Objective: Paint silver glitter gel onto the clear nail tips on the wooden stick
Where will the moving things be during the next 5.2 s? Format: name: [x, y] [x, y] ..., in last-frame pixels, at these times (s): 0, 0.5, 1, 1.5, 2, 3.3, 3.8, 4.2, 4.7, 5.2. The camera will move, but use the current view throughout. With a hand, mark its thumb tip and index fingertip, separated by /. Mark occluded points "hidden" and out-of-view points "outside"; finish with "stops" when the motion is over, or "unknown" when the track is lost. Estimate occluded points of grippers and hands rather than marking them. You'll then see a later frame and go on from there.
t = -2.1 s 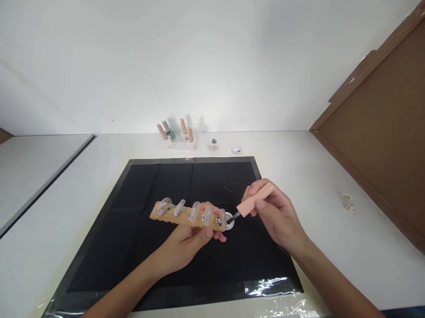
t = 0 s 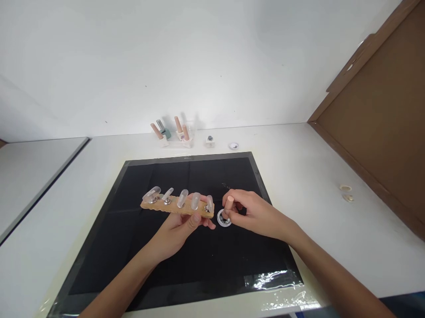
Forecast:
wooden stick with clear nail tips: [177, 206] [182, 206] [185, 208] [186, 212] [188, 215] [197, 217] [196, 218] [196, 219] [195, 219] [194, 224]
peach-handled nail brush: [228, 206] [239, 191] [248, 194] [250, 198] [248, 200] [251, 208] [250, 206] [252, 210] [257, 209] [259, 197]
left hand: [200, 211]/[210, 203] [206, 212]/[213, 203] [209, 215]/[218, 209] [209, 223]/[220, 216] [206, 227]/[220, 218] [201, 227]/[217, 224] [203, 229]/[221, 228] [203, 231]/[219, 226] [204, 232]/[221, 228] [218, 238]/[230, 228]
right hand: [231, 213]/[234, 217] [238, 194]/[237, 201] [247, 196]/[244, 194] [249, 199]/[245, 195] [248, 201]/[244, 196] [247, 213]/[251, 209] [246, 210]/[249, 206] [249, 213]/[249, 210] [260, 211]/[256, 208] [259, 194]/[258, 193]

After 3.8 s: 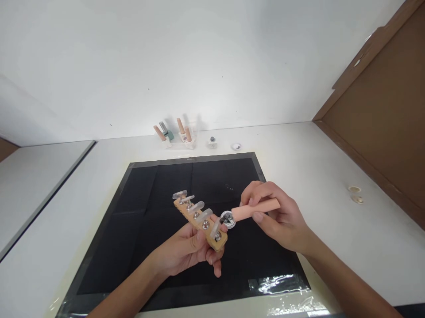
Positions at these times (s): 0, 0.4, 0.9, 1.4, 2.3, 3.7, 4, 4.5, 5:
wooden stick with clear nail tips: [199, 221] [198, 222] [197, 222] [197, 226] [188, 221] [212, 224] [211, 225] [193, 203] [194, 201]
peach-handled nail brush: [253, 209] [255, 214] [261, 213] [262, 199] [233, 187] [257, 180] [248, 195] [243, 201] [240, 208]
left hand: [205, 233]/[223, 231] [205, 235]/[222, 229] [206, 236]/[223, 232] [221, 241]/[233, 232] [218, 221]/[220, 202] [221, 231]/[221, 218] [220, 232]/[221, 220] [193, 205]/[196, 194] [189, 194]/[194, 180]
right hand: [249, 213]/[252, 209] [252, 216]/[252, 214] [263, 215]/[259, 212] [262, 197]/[261, 196] [228, 218]/[222, 200] [262, 173]/[246, 179] [242, 184]/[240, 202] [238, 193]/[236, 207] [233, 204]/[234, 220]

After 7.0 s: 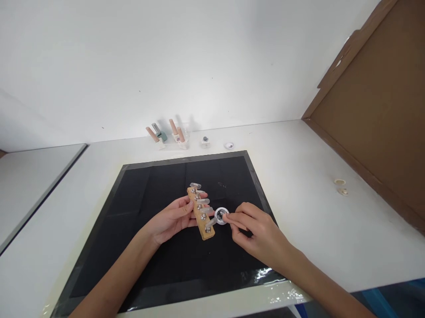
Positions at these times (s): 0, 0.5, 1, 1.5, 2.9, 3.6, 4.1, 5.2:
wooden stick with clear nail tips: [201, 212] [200, 213] [200, 213] [200, 213] [201, 214] [201, 214] [201, 214] [205, 240]
peach-handled nail brush: [236, 222] [236, 221] [234, 217] [240, 215] [235, 218] [226, 208] [226, 208] [243, 195]
left hand: [196, 202]/[207, 195] [197, 202]/[207, 195] [196, 202]/[207, 196] [197, 201]/[207, 196] [197, 203]/[207, 197] [197, 203]/[208, 197] [198, 203]/[207, 197] [200, 210]/[211, 198]
right hand: [235, 221]/[223, 220] [234, 217]/[228, 227] [230, 214]/[224, 223] [239, 212]/[233, 219] [233, 215]/[226, 223] [232, 205]/[223, 217] [233, 206]/[222, 216] [247, 196]/[239, 198]

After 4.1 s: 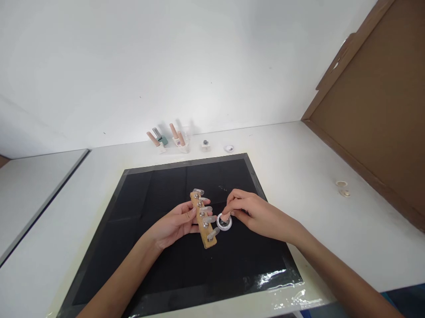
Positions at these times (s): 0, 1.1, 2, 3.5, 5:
wooden stick with clear nail tips: [203, 219] [207, 246] [221, 257] [220, 252] [224, 243]
peach-handled nail brush: [228, 212] [245, 200] [239, 210] [245, 206] [247, 222]
left hand: [200, 208]/[209, 202] [202, 215]/[213, 203] [215, 233]/[223, 227] [215, 227]/[216, 225] [211, 229]/[216, 230]
right hand: [235, 210]/[224, 221] [249, 201]/[242, 203] [243, 216]/[238, 218] [242, 207]/[237, 205] [237, 225]/[237, 224]

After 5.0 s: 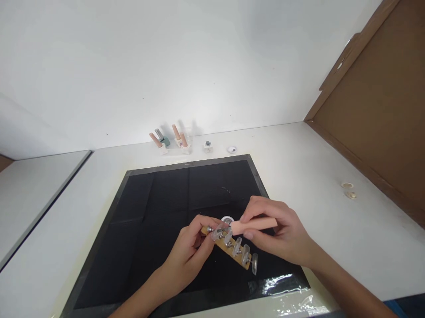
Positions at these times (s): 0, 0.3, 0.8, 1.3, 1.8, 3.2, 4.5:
wooden stick with clear nail tips: [228, 246] [228, 247] [229, 251] [237, 276] [223, 273] [250, 261] [250, 261]
peach-handled nail brush: [252, 225] [252, 226] [256, 217] [258, 199] [251, 205] [260, 191] [244, 217]
small white gel jar: [227, 223] [227, 223] [227, 223] [227, 223] [227, 223] [231, 229] [225, 235]
left hand: [215, 232]/[220, 234] [215, 232]/[220, 235] [215, 233]/[221, 236] [225, 253]/[228, 244] [205, 261]/[202, 250] [227, 236]/[228, 220] [231, 248]/[221, 231]
right hand: [242, 229]/[242, 228] [242, 231]/[242, 230] [246, 219]/[247, 224] [252, 198]/[253, 202] [243, 205]/[245, 208] [252, 187]/[254, 191] [240, 223]/[234, 226]

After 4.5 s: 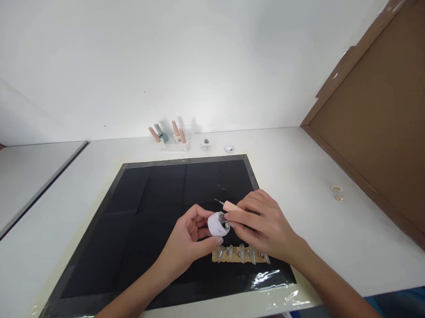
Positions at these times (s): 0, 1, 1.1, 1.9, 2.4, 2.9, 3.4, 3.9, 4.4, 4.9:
left hand: [223, 239]/[215, 223] [224, 243]/[216, 225] [224, 238]/[214, 226] [222, 245]/[214, 230] [222, 239]/[213, 227] [223, 242]/[215, 226] [219, 247]/[216, 228] [217, 246]/[215, 224] [221, 241]/[220, 220] [221, 243]/[221, 218]
right hand: [233, 216]/[227, 219] [237, 214]/[235, 224] [238, 214]/[235, 223] [235, 218]/[234, 229] [235, 217]/[229, 219] [236, 214]/[229, 216] [232, 216]/[223, 213] [231, 215]/[228, 226] stops

